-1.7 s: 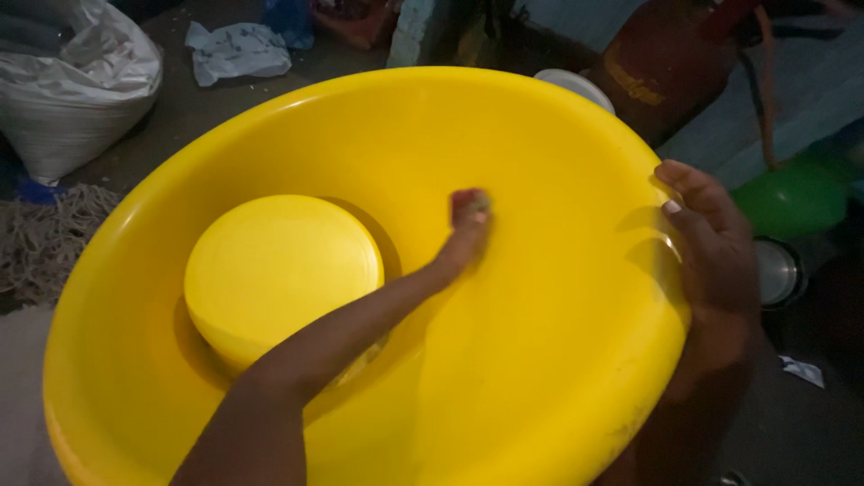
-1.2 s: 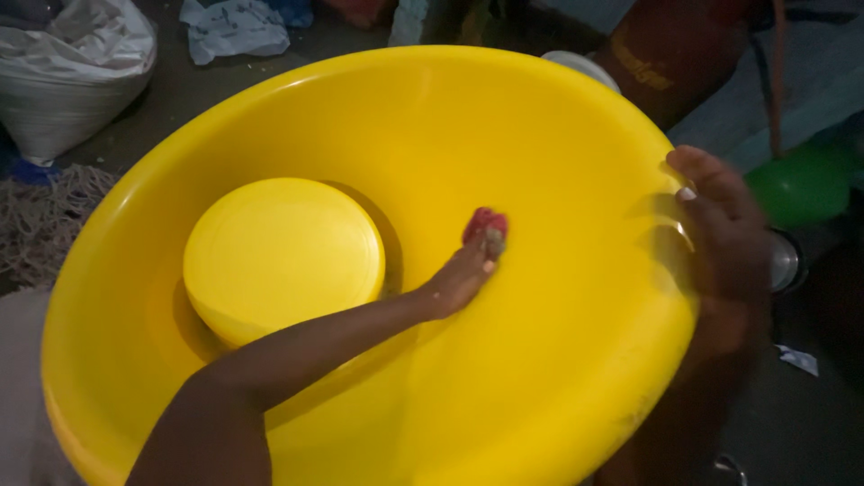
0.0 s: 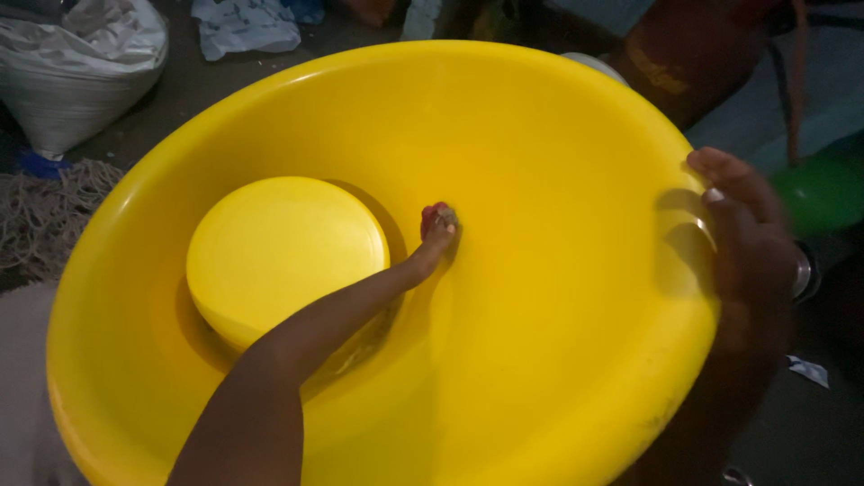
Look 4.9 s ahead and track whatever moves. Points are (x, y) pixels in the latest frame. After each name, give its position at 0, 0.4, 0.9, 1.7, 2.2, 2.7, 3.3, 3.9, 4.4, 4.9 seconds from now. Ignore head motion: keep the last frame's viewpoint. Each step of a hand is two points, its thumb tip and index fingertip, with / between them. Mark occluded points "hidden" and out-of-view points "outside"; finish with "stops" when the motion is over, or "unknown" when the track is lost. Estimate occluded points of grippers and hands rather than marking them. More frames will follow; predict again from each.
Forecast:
red scrub pad with steel wool: (437, 219) (413, 207) (429, 224) (441, 300) (486, 274) (600, 177) (647, 136) (550, 69) (643, 98) (470, 75)
left hand: (463, 194)/(456, 190) (433, 173)/(413, 162) (442, 203)/(434, 202) (445, 326)/(452, 319) (490, 309)/(502, 287) (607, 226)/(616, 206) (641, 186)/(652, 153) (578, 105)/(576, 75) (642, 122)/(662, 104) (506, 84)/(497, 56)
right hand: (712, 194)/(696, 174) (714, 189)/(704, 152) (701, 196)/(693, 163) (702, 191)/(697, 162) (694, 194)/(686, 163) (706, 185)/(705, 144) (699, 195)/(722, 144) (691, 190)/(692, 144) (691, 198)/(690, 156) (690, 187)/(684, 141)

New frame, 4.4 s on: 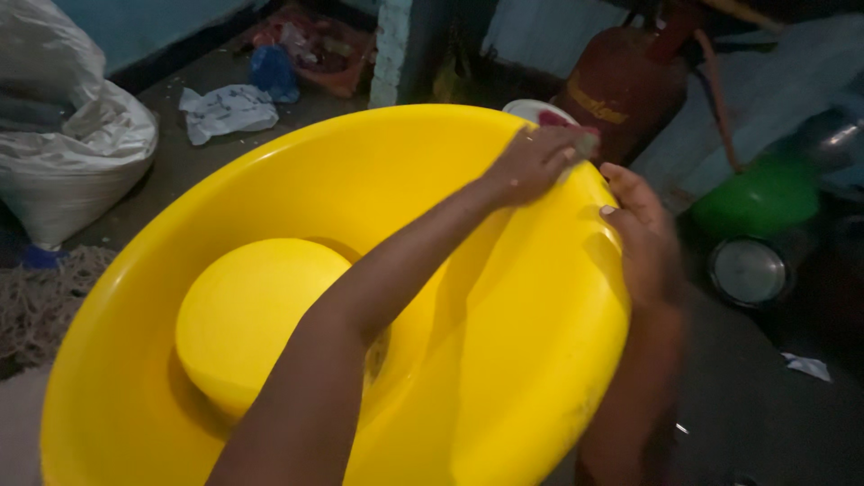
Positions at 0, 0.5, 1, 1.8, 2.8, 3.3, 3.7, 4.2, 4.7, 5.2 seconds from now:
large yellow plastic basin: (339, 319) (337, 312) (348, 323) (343, 319) (348, 316) (352, 317) (359, 316) (352, 321) (356, 316) (350, 322)
red scrub pad with steel wool: (570, 134) (424, 129) (526, 187) (424, 217) (409, 251) (461, 189) (465, 196) (416, 257) (491, 204) (431, 261)
left hand: (572, 154)/(589, 137) (456, 134)/(446, 110) (534, 228)/(539, 186) (463, 218)/(452, 199) (422, 253)/(412, 252) (494, 211)/(486, 190) (489, 217)/(489, 205) (437, 255)/(426, 250) (507, 238)/(508, 217) (450, 254)/(454, 249)
right hand: (612, 216)/(609, 179) (608, 206)/(599, 168) (610, 212)/(605, 175) (612, 208)/(612, 172) (620, 211)/(618, 173) (625, 215)/(615, 182) (626, 204)/(614, 181) (616, 211)/(613, 178) (622, 199)/(623, 178) (622, 212)/(617, 179)

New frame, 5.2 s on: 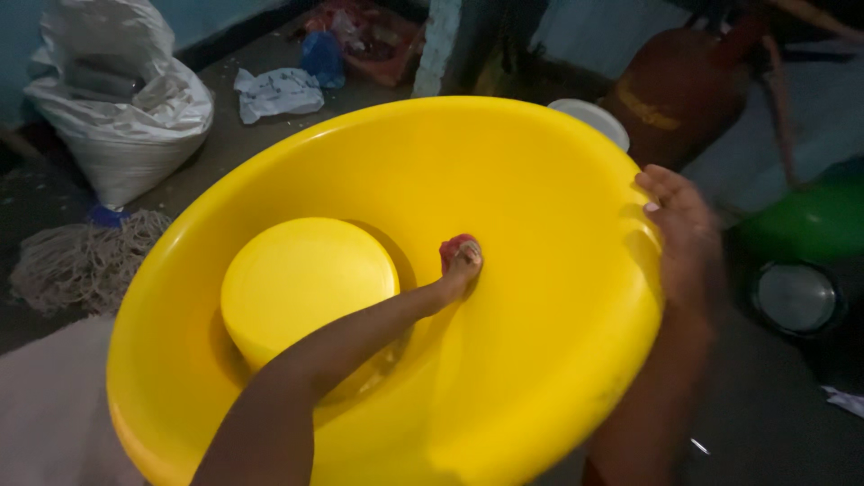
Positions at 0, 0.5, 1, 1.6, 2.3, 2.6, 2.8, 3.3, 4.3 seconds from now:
red scrub pad with steel wool: (462, 251) (524, 233) (587, 250) (584, 248) (581, 238) (574, 238) (569, 239) (568, 251) (546, 337)
left hand: (481, 246)/(485, 242) (547, 229)/(552, 220) (592, 287)/(605, 258) (586, 277)/(598, 254) (590, 267)/(601, 252) (586, 267)/(588, 246) (581, 269)/(587, 239) (576, 280)/(580, 256) (534, 388)/(555, 360)
right hand: (654, 211)/(652, 180) (636, 216)/(632, 189) (614, 247)/(647, 212) (599, 293)/(658, 256) (633, 218)/(663, 190) (627, 271)/(662, 248) (625, 269)/(662, 240) (643, 249)/(647, 225) (631, 262)/(629, 226)

